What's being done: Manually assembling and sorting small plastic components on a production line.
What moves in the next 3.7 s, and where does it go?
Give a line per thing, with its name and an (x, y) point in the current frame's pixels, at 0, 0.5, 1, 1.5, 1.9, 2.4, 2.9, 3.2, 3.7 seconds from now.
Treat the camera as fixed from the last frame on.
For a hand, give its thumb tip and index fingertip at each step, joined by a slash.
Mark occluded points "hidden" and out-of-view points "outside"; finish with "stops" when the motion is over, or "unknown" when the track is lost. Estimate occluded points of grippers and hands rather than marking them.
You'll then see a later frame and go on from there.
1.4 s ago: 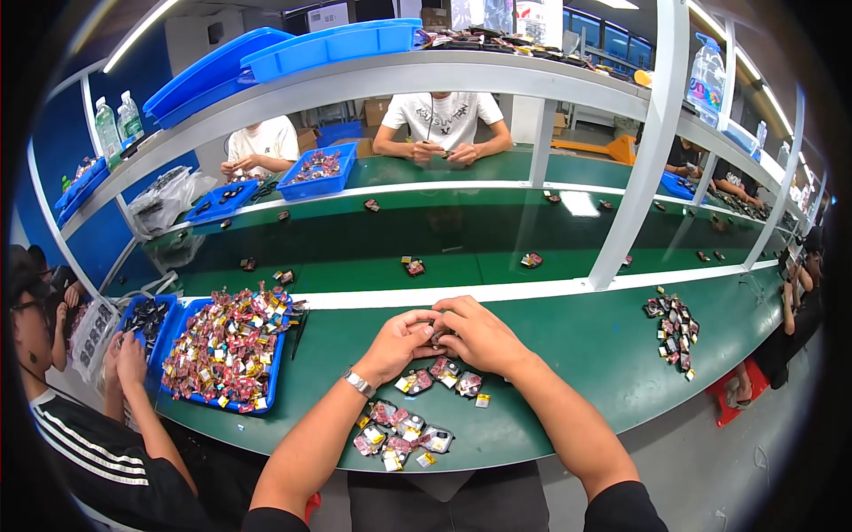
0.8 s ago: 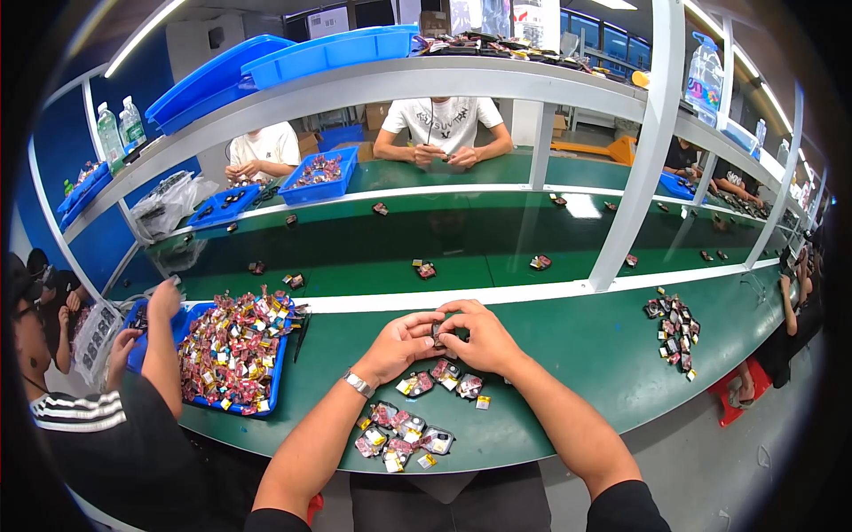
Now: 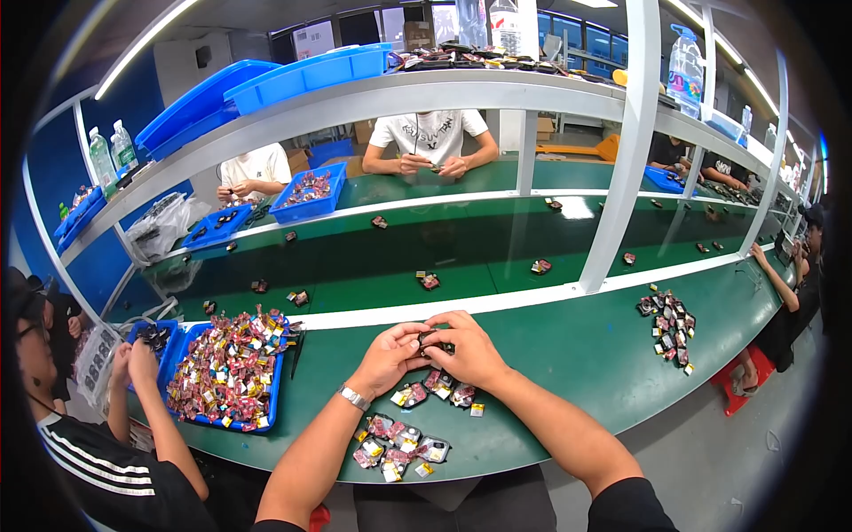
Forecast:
small black plastic shell with pink circuit board and battery: (425, 344) (425, 345) (422, 340) (420, 339) (421, 340) (422, 340) (425, 346) (436, 320) (487, 267)
left hand: (418, 341)/(427, 329) (419, 343)/(427, 329) (416, 340)/(421, 327) (413, 336)/(418, 323) (416, 336)/(422, 325) (416, 337)/(420, 326) (422, 343)/(426, 328) (404, 329)/(400, 311) (417, 334)/(423, 328)
right hand: (430, 351)/(427, 343) (432, 351)/(426, 341) (429, 348)/(427, 340) (429, 345)/(427, 334) (429, 345)/(429, 336) (426, 341)/(427, 332) (431, 338)/(431, 329) (439, 315)/(445, 310) (481, 272)/(493, 258)

